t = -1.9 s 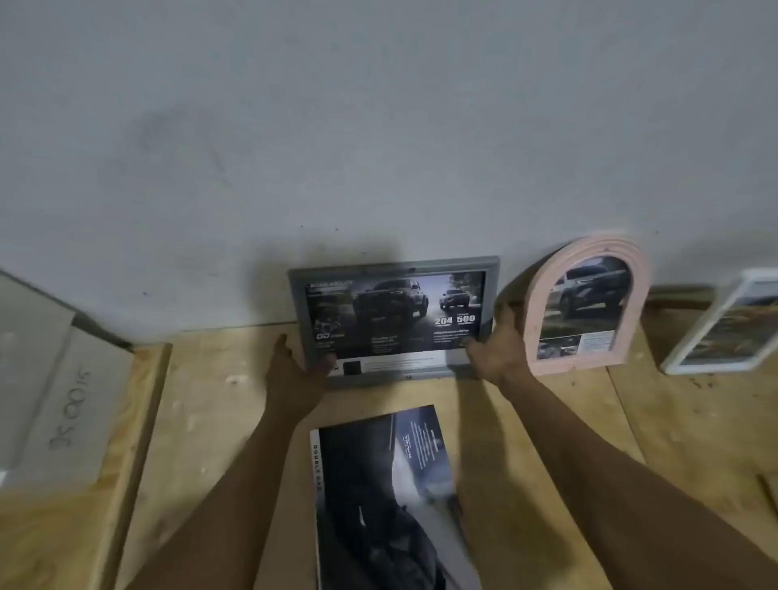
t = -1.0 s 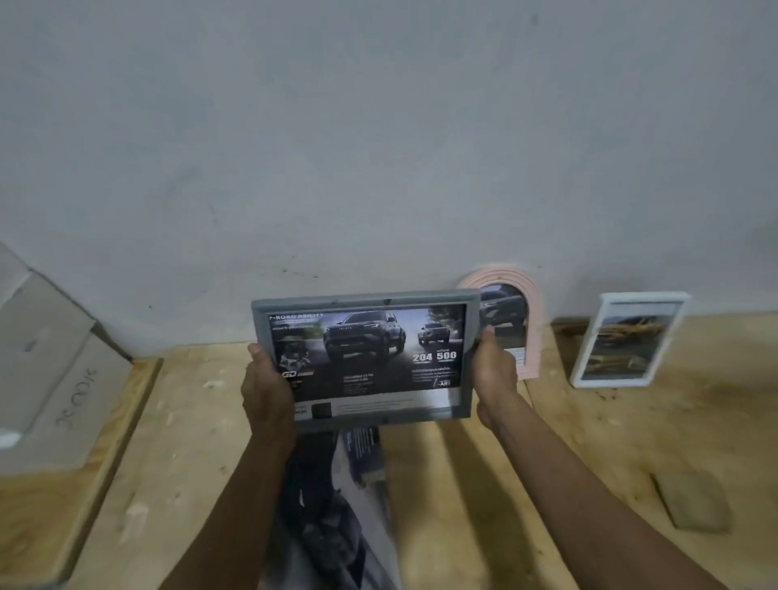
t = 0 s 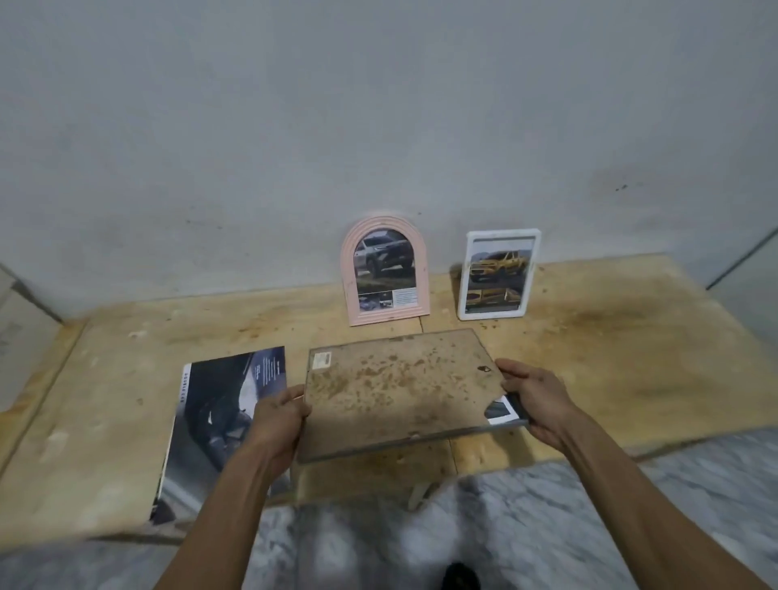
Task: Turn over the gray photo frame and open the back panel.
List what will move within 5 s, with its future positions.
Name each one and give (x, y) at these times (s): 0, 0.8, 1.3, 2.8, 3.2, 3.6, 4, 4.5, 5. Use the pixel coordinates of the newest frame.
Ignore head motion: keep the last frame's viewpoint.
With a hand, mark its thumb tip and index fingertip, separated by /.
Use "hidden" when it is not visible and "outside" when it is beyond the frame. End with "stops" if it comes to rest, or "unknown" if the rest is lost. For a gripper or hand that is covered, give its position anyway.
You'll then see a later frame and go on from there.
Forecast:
gray photo frame: (407, 392) (413, 407) stops
stained brown back panel: (405, 389) (414, 405) (412, 404) (417, 398) (430, 396) (438, 399) (441, 392) (536, 380) (555, 368)
left hand: (305, 415)/(322, 396) (366, 418)/(345, 406) (403, 420)/(366, 383) (401, 415)/(362, 382) (396, 406)/(350, 381) (392, 399)/(368, 396) (401, 392)/(370, 383) (497, 373)/(474, 363) (543, 371)/(503, 364)
right hand: (508, 390)/(496, 370) (483, 396)/(472, 385) (483, 419)/(487, 400) (471, 386)/(472, 394) (491, 377)/(487, 380) (505, 373)/(500, 377) (516, 361)/(527, 365) (607, 362)/(622, 358) (604, 360)/(614, 362)

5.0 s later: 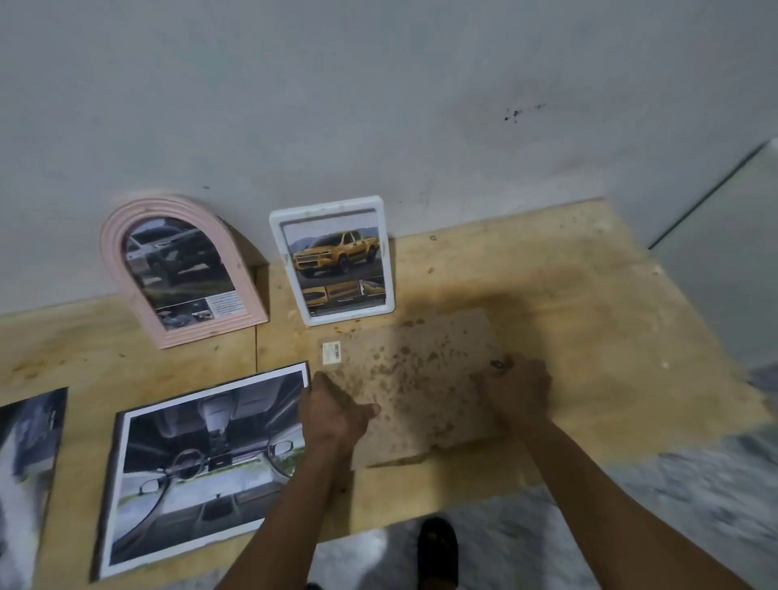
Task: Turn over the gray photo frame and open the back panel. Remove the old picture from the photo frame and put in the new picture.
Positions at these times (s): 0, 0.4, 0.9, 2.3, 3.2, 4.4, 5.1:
stained brown back panel: (416, 387) (413, 383) (420, 371) stops
white-bordered car interior picture: (212, 465) (212, 465) (212, 465) (223, 458) (207, 462) (191, 466) (148, 481)
left hand: (386, 401)/(344, 389) (384, 399)/(336, 374) (317, 418)/(283, 398) (139, 476)/(113, 474) (117, 476)/(98, 470) (116, 470)/(120, 470) (85, 468)/(92, 471)
right hand: (480, 373)/(499, 369) (484, 367)/(501, 358) (398, 393)/(410, 370) (254, 457)/(294, 421) (253, 460)/(291, 424) (260, 450)/(292, 429) (257, 422)/(264, 430)

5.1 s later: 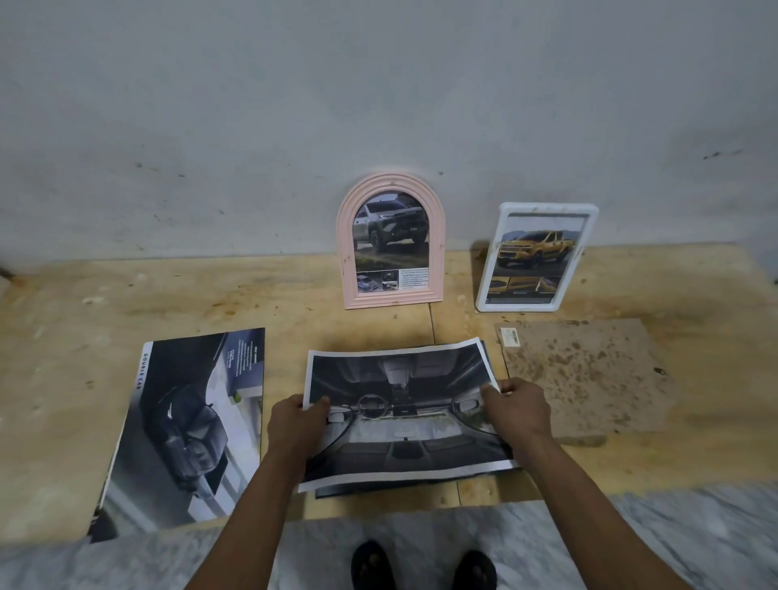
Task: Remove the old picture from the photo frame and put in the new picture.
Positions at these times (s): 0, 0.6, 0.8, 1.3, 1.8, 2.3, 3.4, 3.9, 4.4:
white-bordered car interior picture: (404, 414) (315, 380) (254, 442) (34, 461) (38, 450) (48, 444) (51, 437) stops
Hilux Travo brochure picture: (188, 428) (188, 428) (188, 428) (188, 428) (188, 428) (268, 427) (261, 401) (279, 324) (404, 322)
left hand: (324, 398)/(323, 402) (207, 437)/(187, 452) (128, 457)/(50, 449) outside outside (14, 438)/outside (97, 447)/(124, 390) (101, 339)/(137, 311) (281, 327)/(289, 328)
right hand: (486, 382)/(487, 391) (344, 416)/(350, 403) (302, 438)/(297, 425) (84, 440)/(82, 438) (90, 420)/(73, 413) (127, 411)/(143, 399) (233, 392)/(237, 387) (293, 299)/(270, 306) (488, 363)/(484, 349)

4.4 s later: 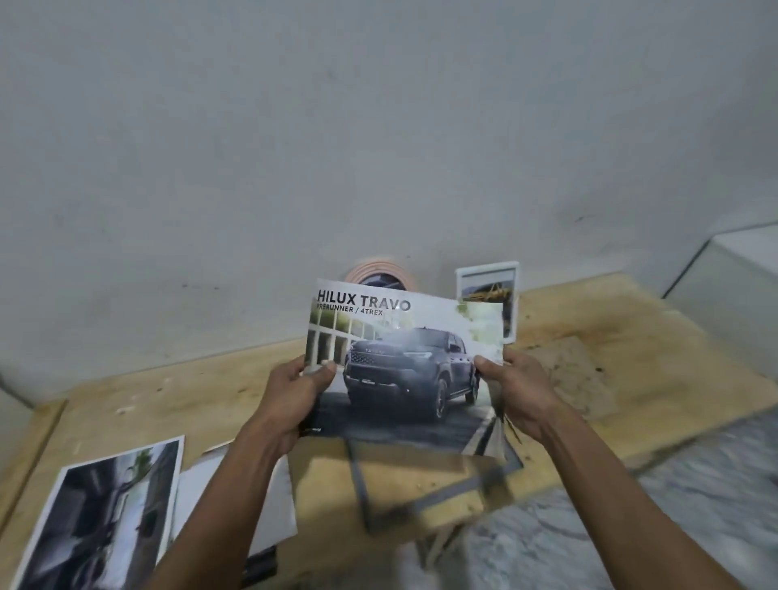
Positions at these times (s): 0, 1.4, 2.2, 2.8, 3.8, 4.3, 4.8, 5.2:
Hilux Travo brochure picture: (404, 369) (435, 376) (437, 436) (428, 440) stops
left hand: (336, 367)/(340, 368) (341, 392)/(359, 394) (370, 444)/(363, 450) (416, 462)/(369, 431) (419, 477)/(373, 438) (440, 470)/(401, 433) (419, 461)/(379, 426) (430, 426)/(391, 408)
right hand: (475, 364)/(469, 358) (489, 349)/(484, 350) (485, 423)/(491, 413) (468, 439)/(467, 412) (463, 455)/(458, 434) (452, 447)/(449, 420) (446, 433)/(441, 402) (472, 403)/(475, 382)

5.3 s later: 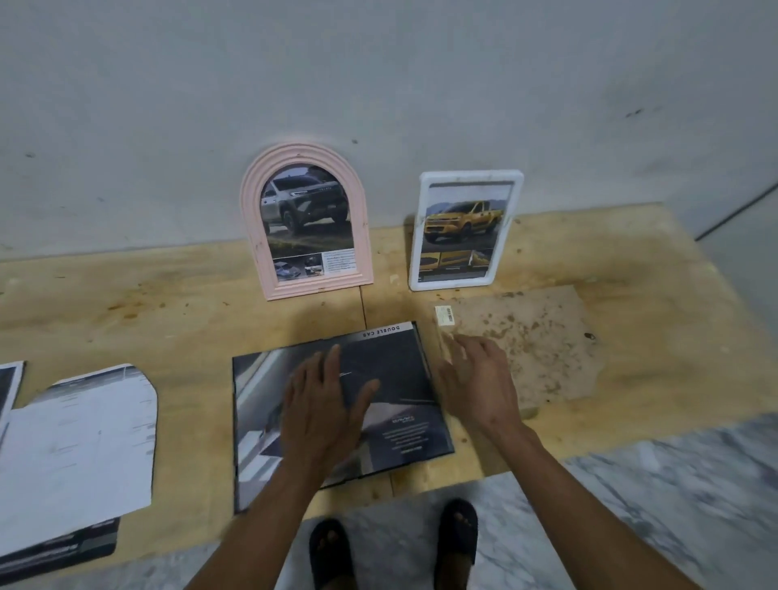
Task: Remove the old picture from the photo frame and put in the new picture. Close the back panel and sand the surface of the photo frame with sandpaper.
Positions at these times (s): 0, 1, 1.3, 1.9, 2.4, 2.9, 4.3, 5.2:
stained brown back panel: (520, 350) (520, 351) (532, 347) (393, 398) (388, 403) (378, 397) (344, 407) (341, 406)
left hand: (373, 381)/(335, 351) (482, 344)/(445, 341) (495, 330)/(468, 335) (351, 415)/(320, 423) (255, 423)/(238, 401) (250, 418)/(235, 393) (248, 422)/(238, 396) (338, 457)/(295, 392)
right hand: (444, 362)/(455, 339) (563, 334)/(587, 323) (588, 309)/(607, 320) (448, 377)/(479, 343) (438, 378)/(475, 349) (427, 370)/(467, 342) (392, 393)/(436, 371) (364, 435)/(385, 375)

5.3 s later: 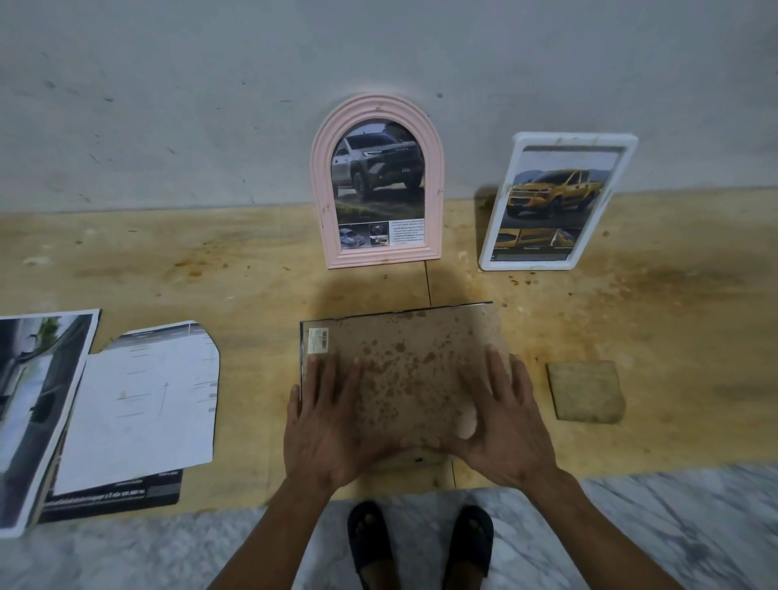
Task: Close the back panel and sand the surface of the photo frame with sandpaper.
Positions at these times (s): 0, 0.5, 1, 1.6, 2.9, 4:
gray photo frame: (401, 384) (408, 382) (412, 380) (411, 380) (400, 360) (414, 392)
stained brown back panel: (404, 384) (409, 382) (412, 380) (411, 380) (400, 356) hidden
Hilux Travo brochure picture: hidden hidden hidden hidden (515, 377) (415, 378)
left hand: (404, 436)/(354, 363) (368, 425)/(332, 360) (356, 421)/(327, 395) (348, 415)/(325, 364) (309, 357)/(289, 353) (298, 391)/(299, 374)
right hand: (436, 433)/(464, 364) (438, 434)/(473, 363) (438, 434)/(468, 359) (443, 410)/(457, 368) (520, 389)/(507, 344) (505, 380)/(528, 338)

